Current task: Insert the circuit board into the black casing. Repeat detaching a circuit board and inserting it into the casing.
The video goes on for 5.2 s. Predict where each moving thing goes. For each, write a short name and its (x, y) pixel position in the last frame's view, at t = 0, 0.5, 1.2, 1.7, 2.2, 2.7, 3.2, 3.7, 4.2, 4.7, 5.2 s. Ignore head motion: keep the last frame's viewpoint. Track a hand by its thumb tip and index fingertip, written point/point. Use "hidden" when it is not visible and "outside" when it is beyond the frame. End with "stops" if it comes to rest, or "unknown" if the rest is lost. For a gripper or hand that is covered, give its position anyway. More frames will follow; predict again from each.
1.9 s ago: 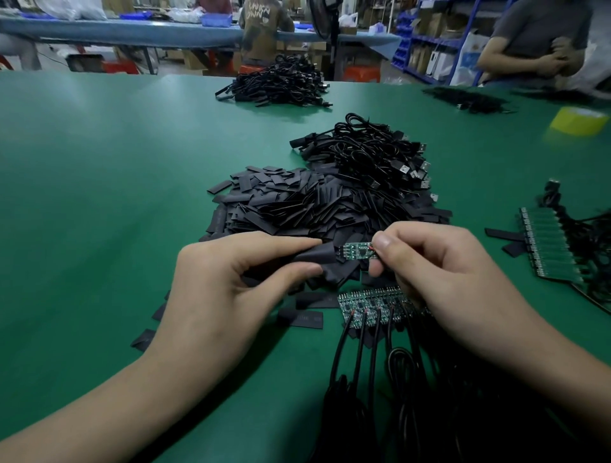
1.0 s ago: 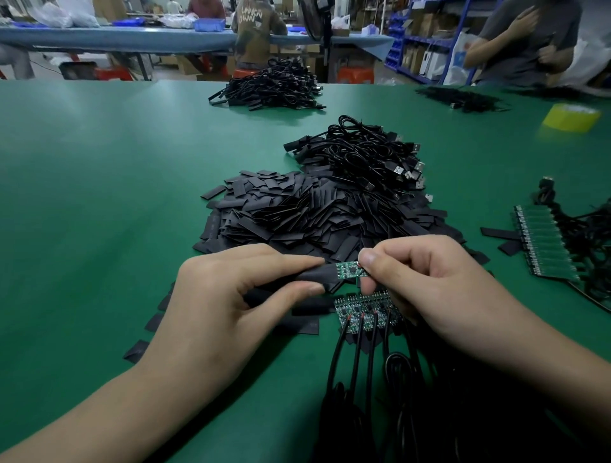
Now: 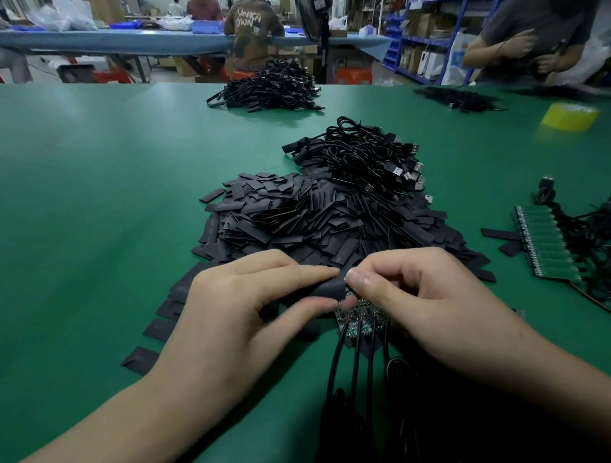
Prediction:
small circuit board with black cable: (347, 282) (340, 268) (340, 276) (345, 273) (336, 278) (339, 286) (332, 282) (363, 98) (315, 129) hidden hidden
flat black sleeve casing: (323, 289) (308, 273) (314, 280) (318, 272) (319, 253) (326, 264) (302, 246) (343, 81) (297, 117) (302, 137) (302, 137)
circuit board panel with cables: (368, 320) (368, 320) (368, 320) (368, 320) (368, 320) (368, 320) (368, 320) (368, 320) (368, 320) (381, 298) (367, 308)
small circuit board with black cable: hidden hidden hidden hidden hidden hidden hidden hidden hidden (346, 294) (339, 304)
left hand: (333, 301)/(336, 271) (320, 284)/(326, 261) (331, 291)/(331, 266) (323, 281)/(332, 254) (336, 287)/(313, 219) (337, 297)/(327, 231) (318, 276)/(302, 205) (357, 316)/(342, 290) (370, 339)/(349, 294) (364, 327)/(353, 284) (343, 310)/(342, 316)
right hand: (348, 271)/(341, 300) (360, 271)/(355, 270) (358, 276)/(352, 273) (358, 272)/(351, 265) (345, 283)/(342, 284) (347, 278)/(339, 273) (346, 308)/(352, 307) (370, 107)/(374, 110) (324, 119)/(319, 119) (355, 288)/(355, 290) (346, 294)/(350, 296)

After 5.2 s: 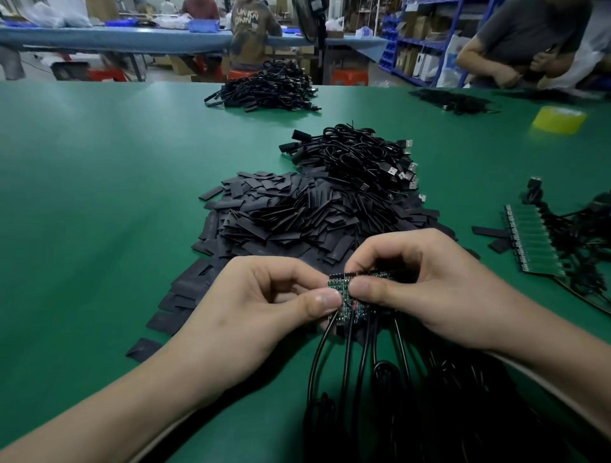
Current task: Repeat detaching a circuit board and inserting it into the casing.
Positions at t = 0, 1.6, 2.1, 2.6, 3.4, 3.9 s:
circuit board panel with cables: (363, 298) (366, 318) stops
small circuit board with black cable: (336, 296) (398, 190) (356, 240) (360, 251) (351, 273) (346, 279)
flat black sleeve casing: hidden (295, 317) (310, 300) (327, 283) (315, 273) (318, 281)
left hand: (340, 301)/(339, 307) (316, 325)/(303, 322) unknown
right hand: (343, 287)/(347, 288) (400, 188)/(416, 225) (341, 274)/(343, 298) (340, 277)/(348, 297) (363, 265)/(380, 313) (359, 273)/(375, 320)

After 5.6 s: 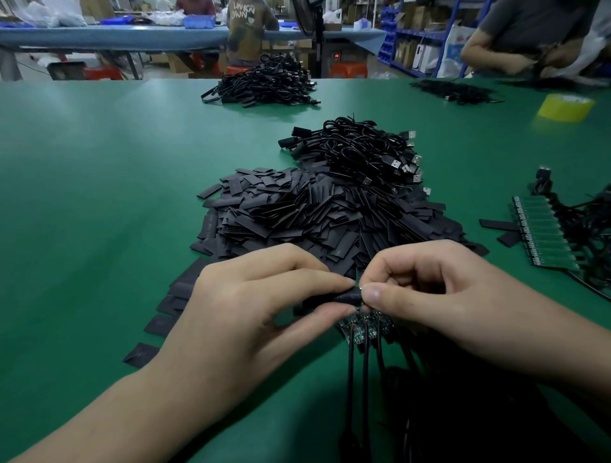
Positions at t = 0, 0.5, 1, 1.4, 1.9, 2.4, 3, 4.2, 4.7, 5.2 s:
circuit board panel with cables: (370, 327) (370, 327) (370, 327) (370, 327) (370, 327) (370, 327) (376, 303) (398, 307) (391, 314) (391, 314)
small circuit board with black cable: (361, 295) (354, 284) (346, 274) (342, 274) (340, 264) (346, 102) hidden hidden hidden hidden
flat black sleeve casing: hidden (331, 285) (331, 252) (326, 252) (300, 233) (326, 101) hidden hidden hidden hidden
small circuit board with black cable: hidden hidden hidden hidden hidden hidden (348, 299) (329, 276) (357, 242) (384, 210)
flat black sleeve casing: hidden hidden hidden hidden hidden hidden hidden (314, 316) (314, 316) (331, 300)
right hand: (360, 291)/(361, 314) (355, 288)/(360, 303) (354, 280)/(357, 286) (359, 289)/(353, 285) (368, 283)/(367, 280) (360, 102)/(365, 92) (346, 271)/(339, 278) (369, 286)/(361, 278) unknown

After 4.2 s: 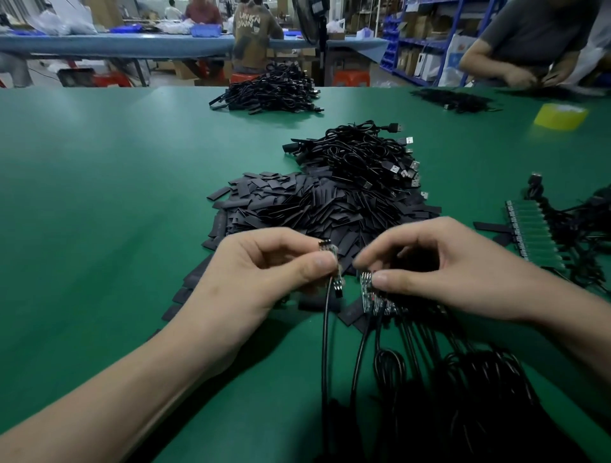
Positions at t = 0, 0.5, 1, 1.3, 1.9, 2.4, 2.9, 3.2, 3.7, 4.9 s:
small circuit board with black cable: (331, 266) (357, 237) (381, 210) (341, 246) (354, 253) (352, 264) (354, 268) (353, 272) (357, 277) (354, 265)
flat black sleeve casing: (317, 305) (317, 305) (333, 290) (330, 267) (323, 255) (323, 263) (325, 269) (327, 270) (337, 276) (332, 255)
left hand: (334, 267)/(337, 262) (334, 303)/(326, 285) (331, 292)/(332, 286) (327, 275)/(329, 263) (325, 268)/(320, 249) (330, 273)/(325, 257) (329, 279)/(328, 258) (334, 283)/(332, 264) (342, 286)/(340, 266) (335, 264)/(336, 237)

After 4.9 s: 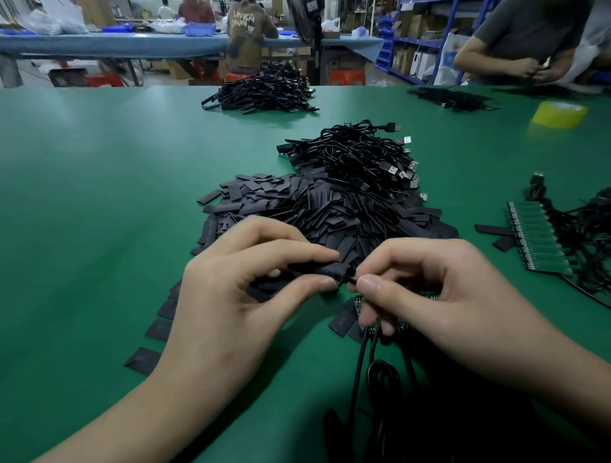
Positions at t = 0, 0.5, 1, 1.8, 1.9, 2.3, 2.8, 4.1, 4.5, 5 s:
circuit board panel with cables: (391, 311) (391, 311) (391, 311) (391, 311) (391, 311) (391, 311) (395, 316) (377, 301) (379, 300) (394, 314)
small circuit board with black cable: (351, 277) (338, 283) (344, 281) (373, 102) (350, 91) (313, 127) hidden hidden hidden hidden
flat black sleeve casing: (327, 270) (324, 263) (326, 264) (350, 105) (328, 96) (293, 129) (300, 133) stops
small circuit board with black cable: hidden hidden hidden hidden hidden hidden (364, 315) (342, 300) (344, 301) (338, 276)
left hand: (330, 276)/(331, 247) (351, 288)/(320, 216) (321, 288)/(302, 228) (368, 329)/(351, 295) (369, 329)/(354, 294) (366, 328)/(361, 285) (367, 331)/(360, 298) (348, 301)/(352, 307) (348, 298)/(359, 301) (349, 279)/(335, 273)
right hand: (352, 280)/(358, 291) (350, 295)/(346, 296) (358, 292)/(355, 290) (390, 101)/(389, 98) (365, 86)/(364, 87) (327, 140)/(322, 142) (378, 323)/(374, 296) (354, 300)/(351, 303) (357, 302)/(350, 301) (347, 295)/(342, 289)

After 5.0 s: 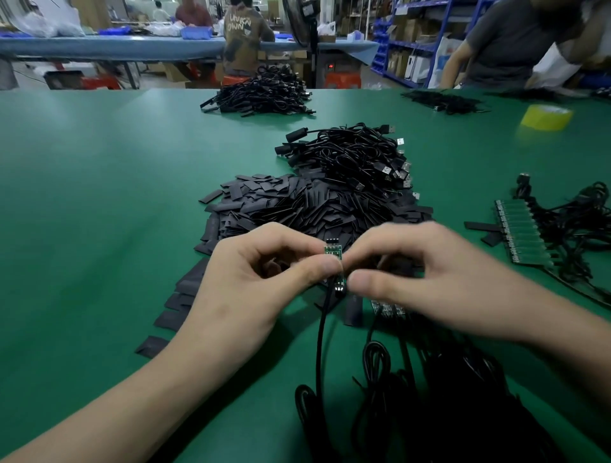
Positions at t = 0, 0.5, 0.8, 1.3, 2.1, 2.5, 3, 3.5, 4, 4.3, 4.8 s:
small circuit board with black cable: (334, 264) (467, 87) (359, 246) (356, 245) (359, 253) (357, 260) (356, 266) (354, 275) (358, 277) (358, 277) (352, 266)
flat black sleeve casing: hidden (333, 293) (335, 295) (342, 277) (325, 268) (324, 267) (323, 269) (325, 277) (330, 281) (336, 279) (324, 267)
left hand: (344, 267)/(331, 262) (358, 303)/(330, 286) (341, 290)/(329, 291) (338, 272)/(331, 278) (333, 283)/(326, 261) (335, 283)/(322, 268) (331, 280)/(321, 269) (333, 289)/(328, 270) (338, 295)/(331, 270) (346, 290)/(341, 270) (335, 277)/(338, 258)
right hand: (342, 282)/(337, 279) (464, 120)/(465, 168) (364, 247)/(374, 277) (357, 263)/(349, 287) (380, 234)/(357, 272) (375, 252)/(371, 287) (375, 254)/(365, 292) (364, 265)/(364, 298) (365, 266)/(360, 306) (360, 273)/(346, 292) (367, 267)/(363, 268)

